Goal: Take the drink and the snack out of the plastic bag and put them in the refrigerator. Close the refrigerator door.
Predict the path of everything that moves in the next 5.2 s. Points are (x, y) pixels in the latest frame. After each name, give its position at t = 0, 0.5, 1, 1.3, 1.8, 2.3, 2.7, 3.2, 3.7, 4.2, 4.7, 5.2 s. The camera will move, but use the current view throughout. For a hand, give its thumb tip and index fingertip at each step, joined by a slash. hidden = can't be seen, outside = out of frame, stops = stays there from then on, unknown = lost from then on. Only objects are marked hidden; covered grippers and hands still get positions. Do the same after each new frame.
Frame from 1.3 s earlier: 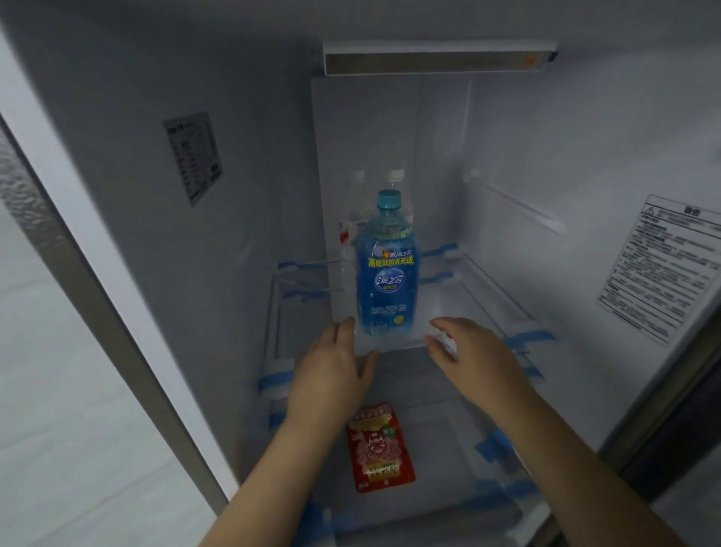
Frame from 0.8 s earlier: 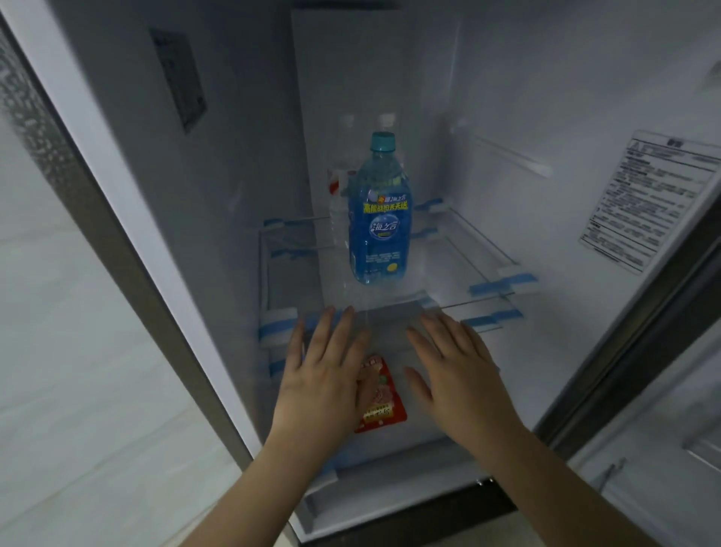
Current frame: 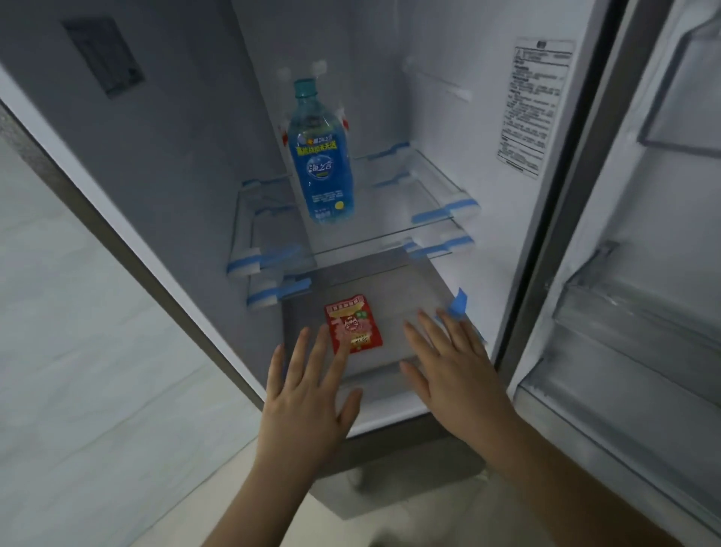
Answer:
refrigerator door: (642, 271) (642, 271) (642, 271) (642, 271) (642, 271) outside outside outside (718, 431) (615, 508) (497, 366) (404, 278)
left hand: (360, 387)/(342, 344) (403, 451)/(383, 393) outside/(515, 487) outside outside outside outside outside outside outside outside outside
right hand: (404, 360)/(410, 329) (440, 447)/(452, 399) outside outside outside outside outside outside outside outside outside outside

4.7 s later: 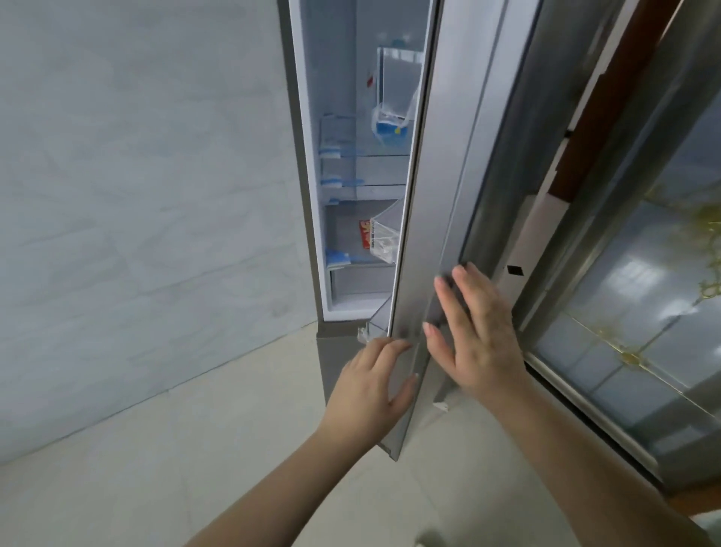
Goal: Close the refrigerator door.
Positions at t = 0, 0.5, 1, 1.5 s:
refrigerator door: (479, 180) (440, 150) (395, 140) (396, 134)
left hand: (415, 375)/(407, 345) (367, 297)/(342, 293) (316, 255)/(308, 254) (306, 226)/(298, 227)
right hand: (428, 317)/(443, 274) (361, 269)/(344, 230) (319, 231)/(307, 188) (307, 204)/(298, 166)

